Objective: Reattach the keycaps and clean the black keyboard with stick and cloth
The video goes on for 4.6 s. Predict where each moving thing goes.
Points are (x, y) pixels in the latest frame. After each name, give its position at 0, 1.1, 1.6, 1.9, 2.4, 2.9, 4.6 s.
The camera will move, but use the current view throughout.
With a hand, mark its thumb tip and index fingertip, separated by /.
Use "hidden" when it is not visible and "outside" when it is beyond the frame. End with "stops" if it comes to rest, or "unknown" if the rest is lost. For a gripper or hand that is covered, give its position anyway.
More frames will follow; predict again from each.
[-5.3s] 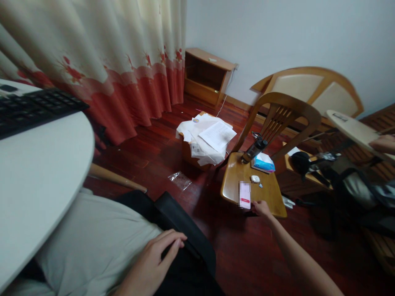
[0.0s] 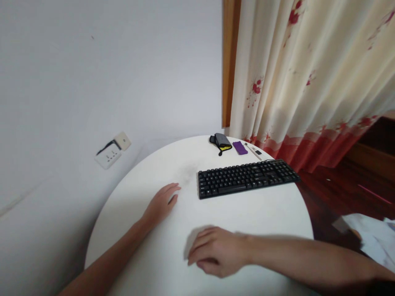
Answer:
thin white cleaning brush: (252, 151) (252, 151) (248, 147) hidden hidden hidden (162, 166)
purple cloth: (240, 148) (240, 148) (240, 148) (235, 147) hidden hidden (156, 165)
gray, black and yellow cloth bundle: (222, 141) (222, 141) (222, 141) (222, 141) (201, 146) (144, 166) (141, 168)
left hand: (176, 195)/(181, 189) (182, 194)/(185, 184) (173, 189)/(176, 181) (174, 192)/(178, 184) (172, 190)/(178, 183) (136, 182)/(139, 173) (207, 186)/(203, 175)

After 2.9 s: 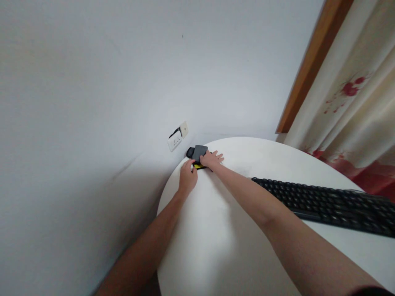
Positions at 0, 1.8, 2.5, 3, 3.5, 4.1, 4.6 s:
black wired keyboard: (327, 206) (325, 205) (224, 209) (219, 212) (224, 197) (221, 197) (224, 195)
left hand: (194, 168)/(196, 160) (268, 196)/(261, 181) (179, 197)/(175, 187) (166, 202)/(164, 194) (183, 188)/(176, 177) (235, 235)/(241, 214) (179, 190)/(174, 182)
right hand: (202, 154)/(206, 151) (376, 197)/(371, 194) (265, 204)/(265, 193) (267, 205)/(264, 192) (267, 192)/(265, 180) (285, 214)/(282, 197) (272, 224)/(272, 197)

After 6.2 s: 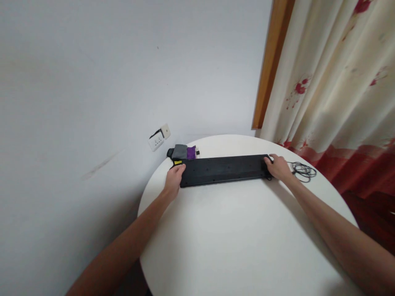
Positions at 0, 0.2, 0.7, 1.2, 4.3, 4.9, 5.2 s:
black wired keyboard: (225, 169) (227, 170) (222, 170) (226, 170) (252, 198) (258, 198) (260, 198)
left hand: (187, 165)/(187, 170) (185, 165)/(187, 169) (184, 165)/(185, 171) (184, 165)/(185, 171) (197, 187)/(194, 179) (202, 181)/(196, 174) (193, 155)/(195, 153)
right hand: (265, 158)/(269, 156) (278, 146)/(287, 134) (253, 162)/(257, 155) (221, 174)/(226, 158) (292, 160)/(287, 165) unknown

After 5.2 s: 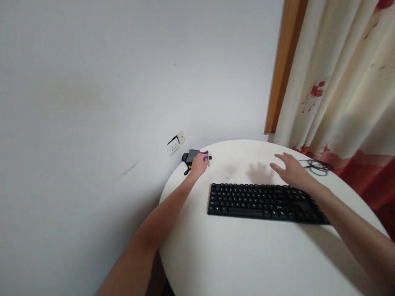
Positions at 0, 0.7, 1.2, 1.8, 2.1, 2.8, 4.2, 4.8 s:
black wired keyboard: (267, 202) (267, 202) (267, 202) (267, 202) (267, 202) (276, 206) (282, 209) (280, 210)
thin white cleaning brush: (209, 158) (209, 157) (211, 154) (262, 174) (263, 172) (262, 174) (228, 193) (238, 192)
left hand: (206, 159)/(209, 156) (209, 165)/(206, 167) (211, 162)/(209, 166) (234, 171)/(235, 176) unknown
right hand: (272, 164)/(274, 156) (258, 180)/(256, 175) (258, 180)/(253, 174) (256, 176)/(255, 183) (263, 172)/(255, 177) (261, 174)/(254, 170) (238, 190)/(237, 195) (249, 188)/(250, 193)

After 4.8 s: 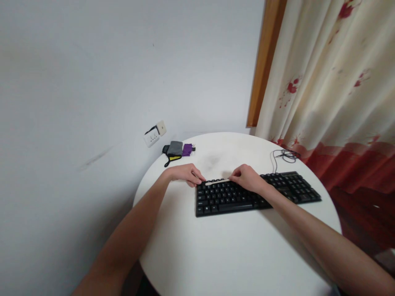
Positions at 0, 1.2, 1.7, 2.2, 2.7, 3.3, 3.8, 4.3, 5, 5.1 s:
thin white cleaning brush: (219, 182) (223, 180) (231, 179) (223, 180) (233, 179) (225, 180) (241, 177) (226, 180) (238, 178) (234, 179)
right hand: (230, 177)/(231, 182) (232, 176)/(237, 178) (241, 175)/(246, 176) (237, 176)/(243, 178) (243, 175)/(248, 176) (235, 177)/(241, 178) (250, 173)/(255, 173) (235, 177)/(242, 178) (247, 174)/(252, 174) (243, 175)/(248, 176)

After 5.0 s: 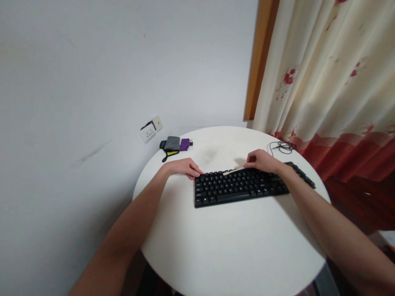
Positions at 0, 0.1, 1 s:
thin white cleaning brush: (235, 170) (231, 171) (251, 168)
right hand: (244, 166)/(249, 166) (240, 167)/(245, 167) (260, 165)/(266, 165)

